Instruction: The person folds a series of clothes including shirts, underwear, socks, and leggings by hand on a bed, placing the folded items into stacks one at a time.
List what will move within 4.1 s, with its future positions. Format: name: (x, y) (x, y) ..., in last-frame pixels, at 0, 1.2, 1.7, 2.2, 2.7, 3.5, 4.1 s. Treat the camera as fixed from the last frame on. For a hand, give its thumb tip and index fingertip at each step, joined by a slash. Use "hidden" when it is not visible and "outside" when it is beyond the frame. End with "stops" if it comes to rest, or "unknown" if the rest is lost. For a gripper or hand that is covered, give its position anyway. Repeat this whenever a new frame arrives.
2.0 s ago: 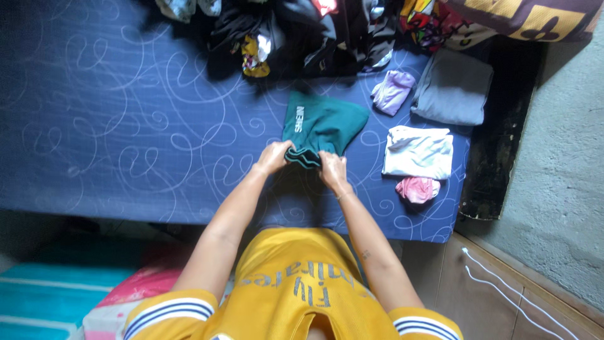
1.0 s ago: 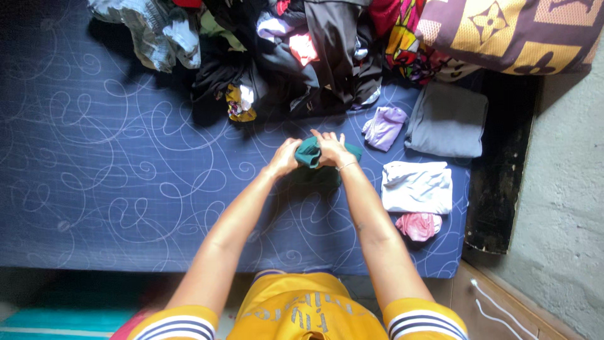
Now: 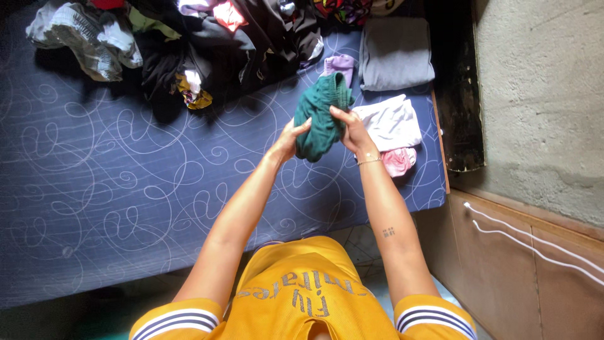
dark green shorts: (321, 115) (319, 133) (320, 154) stops
white and black sock: (193, 6) (193, 6) (193, 6) (190, 29) (201, 75) (230, 144) (225, 140)
left hand: (310, 119)/(316, 114) (322, 152)/(304, 142) (242, 109)/(233, 99) (203, 105)/(186, 95) (217, 95)/(184, 73) (228, 139)/(231, 137) (221, 147)/(221, 137)
right hand: (333, 109)/(326, 102) (331, 140)/(340, 120) (291, 117)/(288, 106) (205, 39)/(183, 14) (212, 53)/(213, 49) (227, 155)/(228, 141) (242, 127)/(235, 128)

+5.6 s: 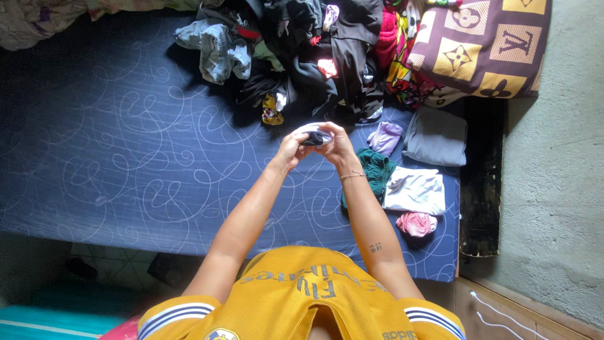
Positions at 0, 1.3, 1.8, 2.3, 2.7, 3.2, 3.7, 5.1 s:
white and black sock: (314, 136) (302, 122) (303, 120) (314, 123) (317, 132) (320, 133) (324, 137) (309, 146)
left hand: (307, 133)/(312, 127) (294, 119)/(305, 117) (301, 124)/(307, 117) (279, 114)/(284, 124) (305, 142)/(301, 126) (315, 138)/(315, 135) (318, 147)/(317, 148) (301, 146)/(296, 138)
right hand: (325, 123)/(319, 125) (323, 119)/(322, 121) (316, 119)/(315, 118) (356, 112)/(356, 116) (330, 116)/(330, 106) (332, 106)/(327, 97) (345, 109)/(344, 103) (316, 142)/(317, 137)

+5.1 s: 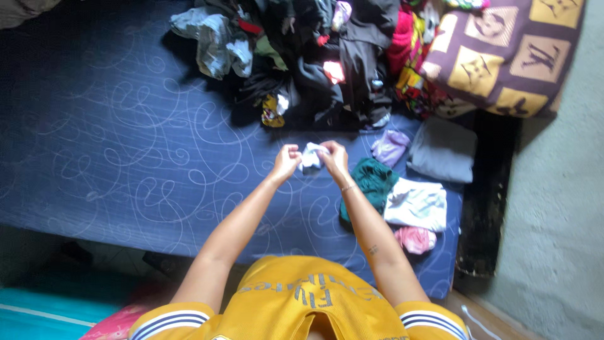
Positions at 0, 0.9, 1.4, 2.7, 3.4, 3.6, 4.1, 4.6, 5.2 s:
white and black sock: hidden outside (297, 2) (311, 120) (320, 110) (318, 113) (313, 111) (319, 112) (319, 114)
left hand: (304, 156)/(299, 146) (290, 47)/(288, 40) (291, 32)/(289, 29) (308, 123)/(311, 124) (307, 111)/(315, 113) (307, 109)/(315, 105) (300, 108)/(308, 108) (311, 119)/(315, 117) (313, 115)/(311, 105)
right hand: (320, 153)/(322, 148) outside (304, 2)/(308, 3) (314, 125)/(310, 123) (329, 114)/(323, 108) (334, 105)/(324, 101) (327, 107)/(322, 101) (332, 103)/(323, 104) (316, 115)/(320, 118)

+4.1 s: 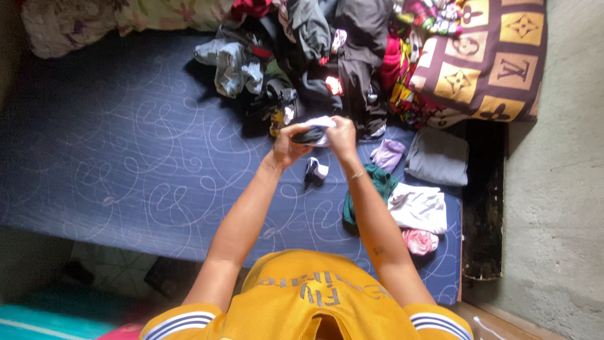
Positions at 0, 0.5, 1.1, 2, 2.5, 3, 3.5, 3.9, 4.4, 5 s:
white and black sock: (316, 170) (316, 170) (316, 170) (316, 170) (316, 170) (316, 170) (316, 170) (306, 168) (296, 165) (313, 129)
white and black sock: (314, 131) (320, 132) (319, 134) (321, 125) (314, 128) (351, 134) (326, 139) (347, 147) (338, 144) (317, 130)
left hand: (302, 129)/(309, 129) (313, 139)/(315, 137) (314, 135)/(312, 126) (313, 131)/(321, 129) (298, 125)/(298, 127) (301, 137)/(294, 124) (307, 126)/(306, 124) (326, 168)/(318, 160) (309, 167)/(308, 160) (314, 139)/(315, 132)
right hand: (327, 128)/(322, 123) (331, 125)/(322, 125) (317, 135)/(320, 137) (335, 120)/(325, 116) (352, 116)/(350, 119) (357, 115)/(355, 119) (341, 124)/(342, 115) (352, 150)/(347, 145) (345, 150)/(341, 146) (310, 145)/(318, 124)

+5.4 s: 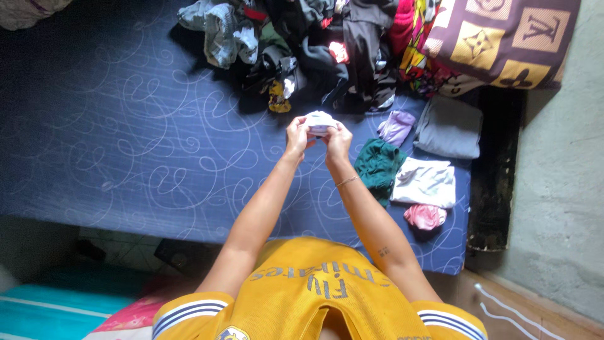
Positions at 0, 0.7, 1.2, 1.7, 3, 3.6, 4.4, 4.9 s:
white and black sock: (319, 124) (334, 147) (348, 147) (356, 129) (416, 97) stops
white and black sock: (321, 124) (336, 147) (349, 147) (356, 129) (418, 97) stops
dark brown leggings: (366, 33) (366, 33) (366, 33) (366, 33) outside (364, 37) (317, 122) (268, 141)
left hand: (308, 126)/(311, 120) (330, 134)/(340, 139) (343, 126)/(347, 137) (356, 112)/(354, 113) (369, 35)/(371, 20) (335, 52)/(340, 62) (310, 113)/(316, 92) (233, 129)/(223, 122)
right hand: (328, 127)/(325, 119) (345, 139)/(341, 131) (358, 139)/(349, 130) (366, 125)/(357, 119) (397, 73)/(397, 61) (353, 71)/(348, 62) (321, 115)/(326, 99) (290, 137)/(307, 130)

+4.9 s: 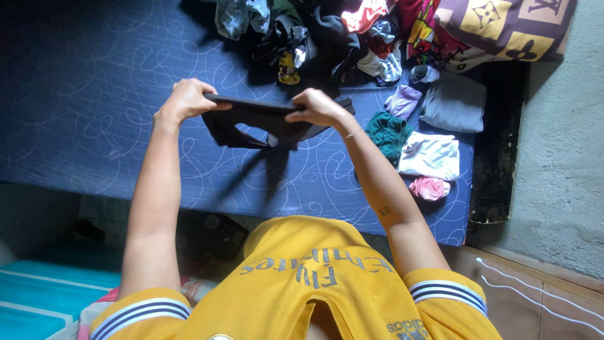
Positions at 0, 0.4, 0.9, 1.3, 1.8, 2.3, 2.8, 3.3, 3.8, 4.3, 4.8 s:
dark brown leggings: (264, 121) (291, 107) (323, 113) (328, 108) (338, 93) (321, 109) (313, 86) (319, 58) (291, 106) (309, 102) (307, 98)
left hand: (228, 108)/(218, 100) (237, 78)/(231, 88) (320, 97)/(324, 86) (343, 97)/(345, 72) (305, 89)/(295, 85) (343, 54)/(344, 61) (329, 68)/(331, 41) (294, 56)/(292, 25) (285, 75)/(274, 46) (293, 91)/(278, 72) (293, 82)/(290, 71)
right hand: (288, 118)/(306, 111) (348, 88)/(351, 86) (335, 87)/(336, 73) (347, 85)/(348, 70) (393, 65)/(397, 59) (339, 56)/(332, 48) (350, 90)/(330, 96) (367, 51)/(368, 33) (324, 96)/(311, 106) (327, 87)/(339, 61) (330, 93)/(327, 77)

